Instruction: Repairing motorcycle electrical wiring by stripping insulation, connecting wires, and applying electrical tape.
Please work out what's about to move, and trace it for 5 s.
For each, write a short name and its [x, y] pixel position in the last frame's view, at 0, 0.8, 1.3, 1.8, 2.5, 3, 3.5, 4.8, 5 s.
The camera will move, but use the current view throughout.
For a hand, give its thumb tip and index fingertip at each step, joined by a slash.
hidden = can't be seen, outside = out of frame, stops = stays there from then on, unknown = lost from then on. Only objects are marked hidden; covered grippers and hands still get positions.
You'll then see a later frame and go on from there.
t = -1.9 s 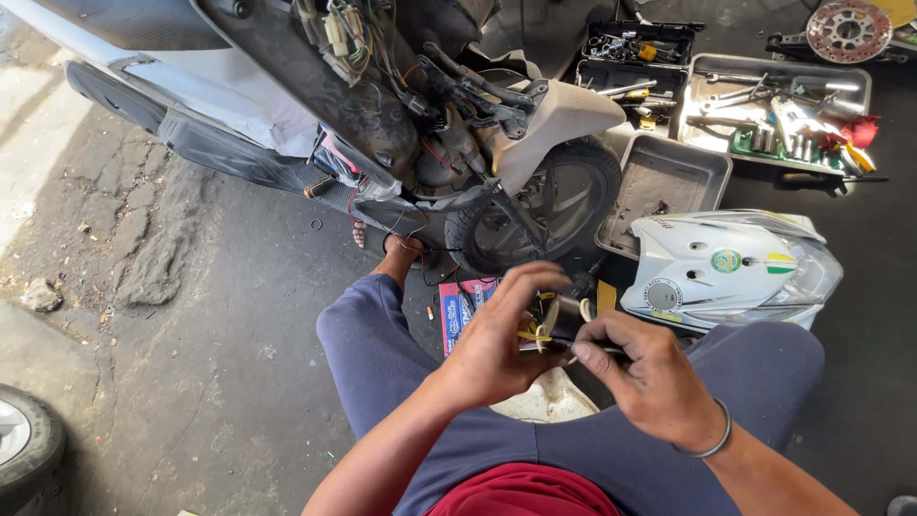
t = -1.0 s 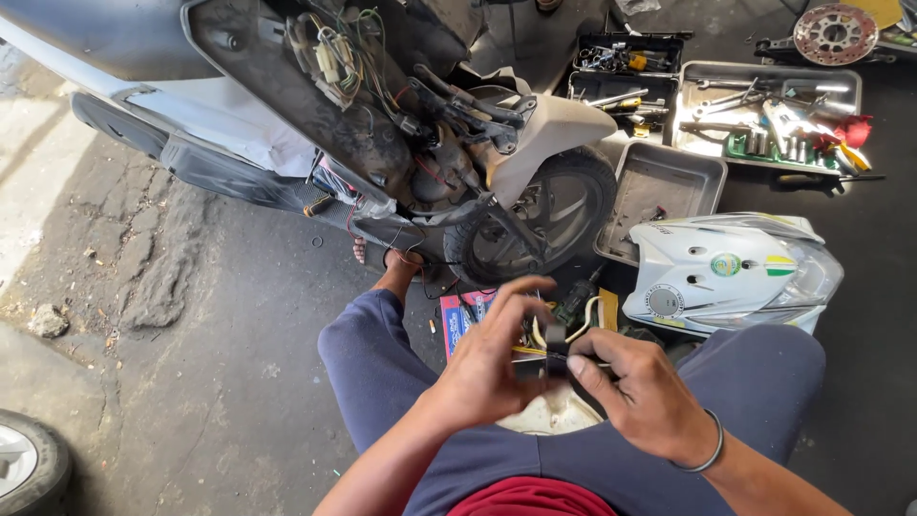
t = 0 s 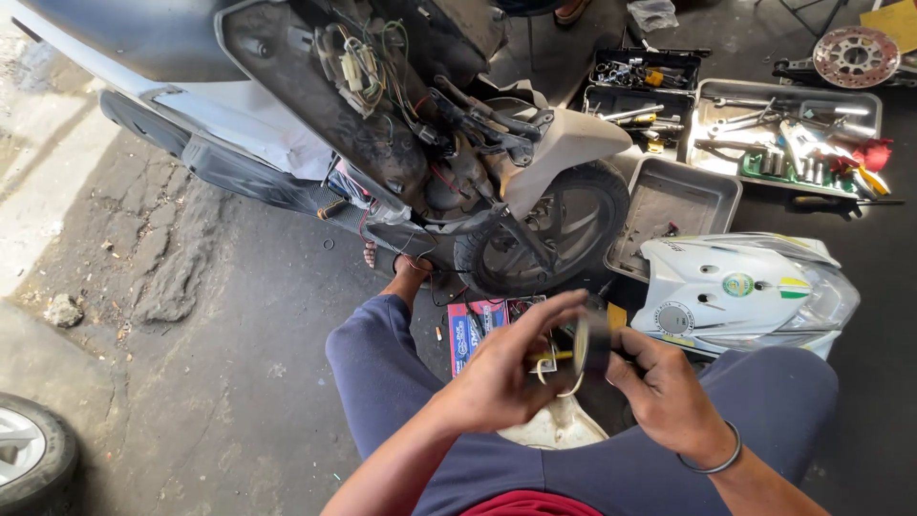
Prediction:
black electrical tape roll: [592, 344] [586, 376] [576, 401] [565, 359] [573, 335] [559, 378] [576, 324] [565, 325] [571, 340]
white sheathed wire: [556, 376] [558, 382] [585, 356] [587, 330] [558, 371] [599, 340] [540, 331] [557, 383] [556, 388]
left hand: [566, 396]/[589, 307] [568, 408]/[584, 324] [572, 441]/[592, 364] [573, 373]/[574, 340] [554, 368]/[550, 360] [574, 388]/[577, 355] [554, 361]/[558, 345] [547, 356]/[559, 334] [546, 344]/[552, 306]
right hand: [597, 359]/[587, 362] [613, 363]/[602, 365] [605, 364]/[596, 363] [588, 363]/[586, 364] [574, 369]/[554, 339] [593, 371]/[598, 364] [575, 341]/[585, 354] [579, 363]/[571, 368] [578, 362]/[572, 353]

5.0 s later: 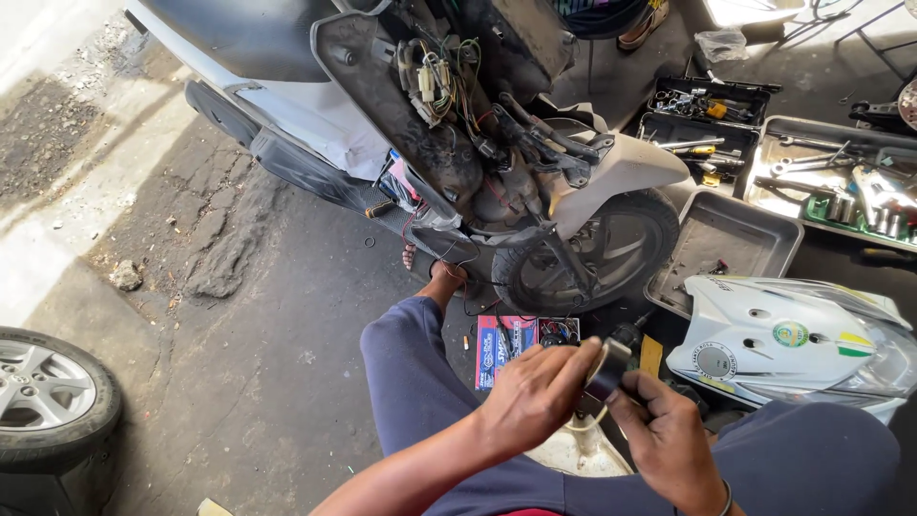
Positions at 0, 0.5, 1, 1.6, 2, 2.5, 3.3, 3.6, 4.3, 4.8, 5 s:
black electrical tape roll: [608, 371] [582, 394] [585, 379] [609, 385] [600, 424] [555, 377] [504, 483] [618, 363] hidden hidden hidden
white sheathed wire: [587, 419] [622, 395] [603, 401] [605, 359] [547, 324] [565, 343] [504, 327] [500, 295] [530, 334] [525, 350] [486, 365]
left hand: [582, 372]/[594, 335] [601, 414]/[600, 379] [585, 396]/[589, 397] [582, 364]/[582, 361] [530, 351]/[520, 359] [539, 369]/[529, 376] [491, 335]/[486, 335] [492, 326]/[492, 341] [530, 355]/[528, 362] [489, 364]/[491, 368] [429, 399]/[417, 405]
right hand: [612, 394]/[606, 384] [606, 398]/[610, 396] [603, 402]/[603, 382] [600, 380]/[613, 355] [568, 431]/[570, 399] [550, 395]/[555, 352] [509, 468]/[509, 446] [603, 365]/[615, 376] [555, 375]/[547, 373] [586, 338]/[574, 345] [551, 330]/[541, 337]

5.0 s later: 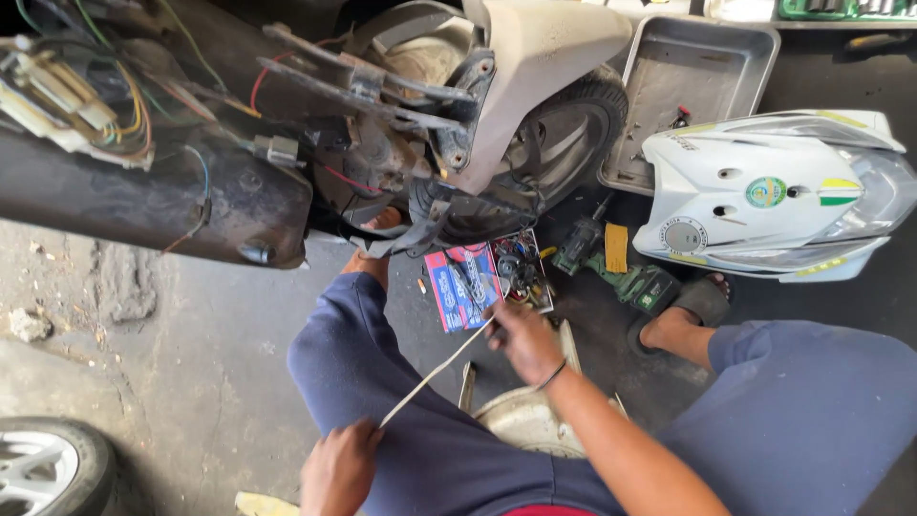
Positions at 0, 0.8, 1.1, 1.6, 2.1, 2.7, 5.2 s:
white sheathed wire: [434, 373] [478, 328] [459, 323] [382, 428] [384, 446] [376, 452] hidden
yellow-handled wire cutters: [547, 252] hidden hidden [550, 277] [522, 343] [515, 346] hidden
left hand: [382, 431]/[373, 439] [472, 333]/[486, 335] [464, 333]/[469, 328] [473, 310]/[484, 315] [497, 367]/[475, 384] [491, 373]/[467, 390] [586, 443]/[563, 415]
right hand: [497, 308]/[487, 321] [558, 265]/[537, 260] [542, 268]/[533, 263] [558, 278]/[546, 259] [512, 364]/[515, 367] [503, 372]/[509, 371] [587, 353]/[585, 335]

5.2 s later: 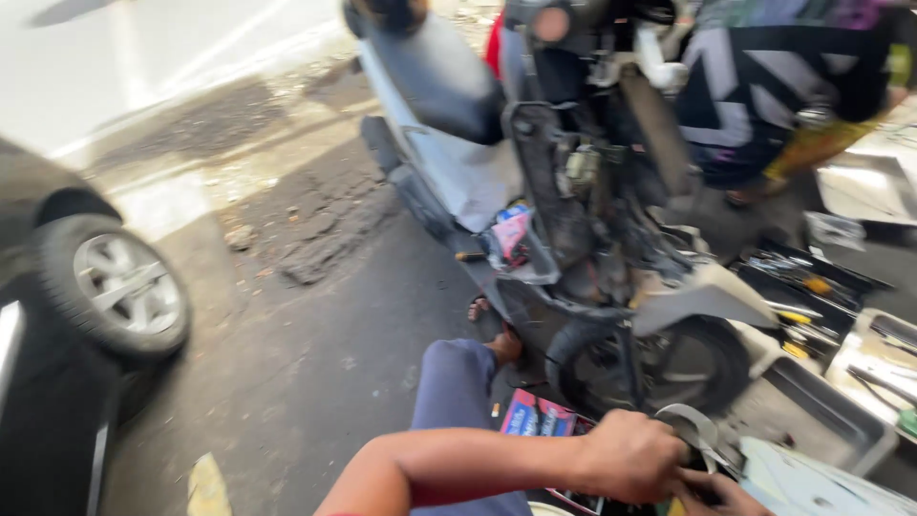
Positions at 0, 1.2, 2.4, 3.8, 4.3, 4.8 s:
white sheathed wire: hidden [515, 439] [548, 411] [546, 393] hidden hidden
two-pronged metal bracket: [662, 247] [662, 247] outside outside outside hidden
left hand: [676, 485]/[660, 468] [520, 440]/[508, 435] [538, 413]/[532, 417] [555, 427]/[543, 423] unknown
right hand: [673, 481]/[675, 470] [646, 255]/[687, 227] outside [612, 470]/[605, 465] [531, 432]/[526, 433] [581, 391]/[572, 385]

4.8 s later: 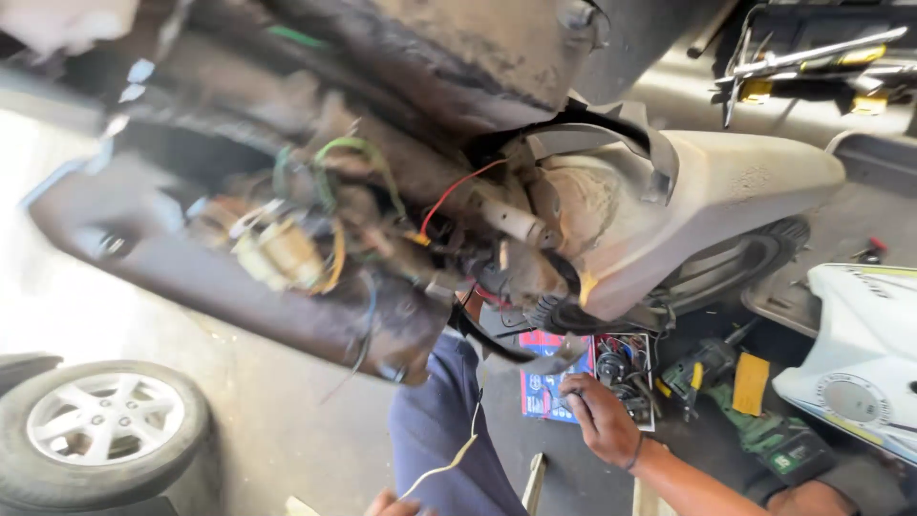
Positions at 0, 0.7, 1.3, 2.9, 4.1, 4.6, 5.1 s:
white sheathed wire: hidden [540, 397] [524, 275] [524, 264] hidden hidden outside
yellow sandpaper piece: [749, 384] [749, 384] [749, 384] [749, 384] [749, 384] [746, 389] [856, 377]
right hand: [571, 395]/[557, 390] [549, 284]/[541, 242] [553, 293]/[545, 246] [555, 284]/[548, 244] [616, 408]/[617, 398] [733, 408]/[742, 402] [832, 369]/[901, 336]

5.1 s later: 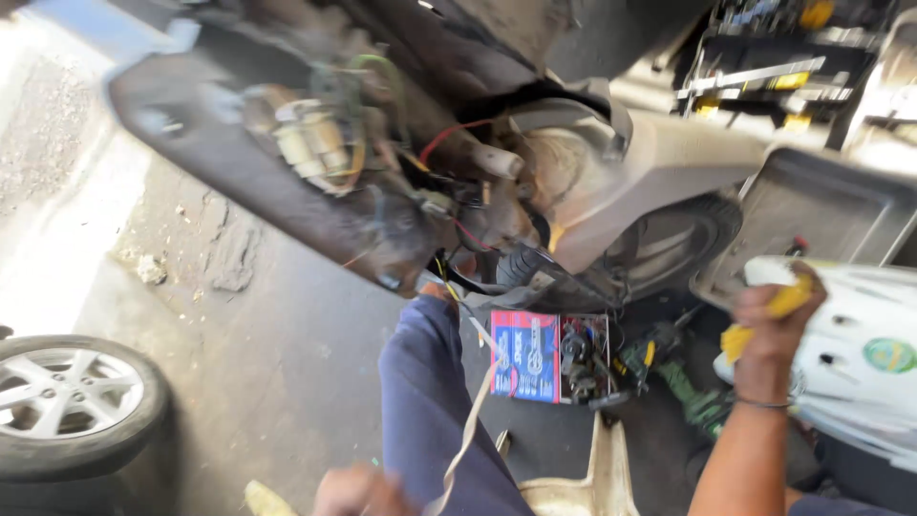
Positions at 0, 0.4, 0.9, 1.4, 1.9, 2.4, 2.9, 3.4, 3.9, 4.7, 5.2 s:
white sheathed wire: [477, 401] [489, 266] [506, 237] hidden hidden hidden hidden hidden hidden hidden [505, 217]
yellow sandpaper piece: [767, 312] [518, 255] hidden hidden hidden hidden hidden hidden hidden hidden [543, 229]
left hand: [381, 503]/outside [495, 239]/[495, 227] [497, 205]/[481, 166] [510, 220]/[496, 164] [507, 222]/[487, 158] [514, 235]/[489, 167] [510, 224]/[475, 139] [508, 214]/[483, 145] [507, 212]/[484, 144] [510, 212]/[480, 153] [514, 195]/[485, 160]
right hand: [748, 304]/[797, 273] [508, 222]/[515, 209] [498, 183]/[498, 169] [514, 186]/[516, 183] [509, 186]/[519, 174] [503, 198]/[515, 179] [507, 193]/[519, 167] [499, 180]/[514, 142] [513, 184]/[522, 152] [500, 178]/[503, 157] [539, 206]/[550, 209]

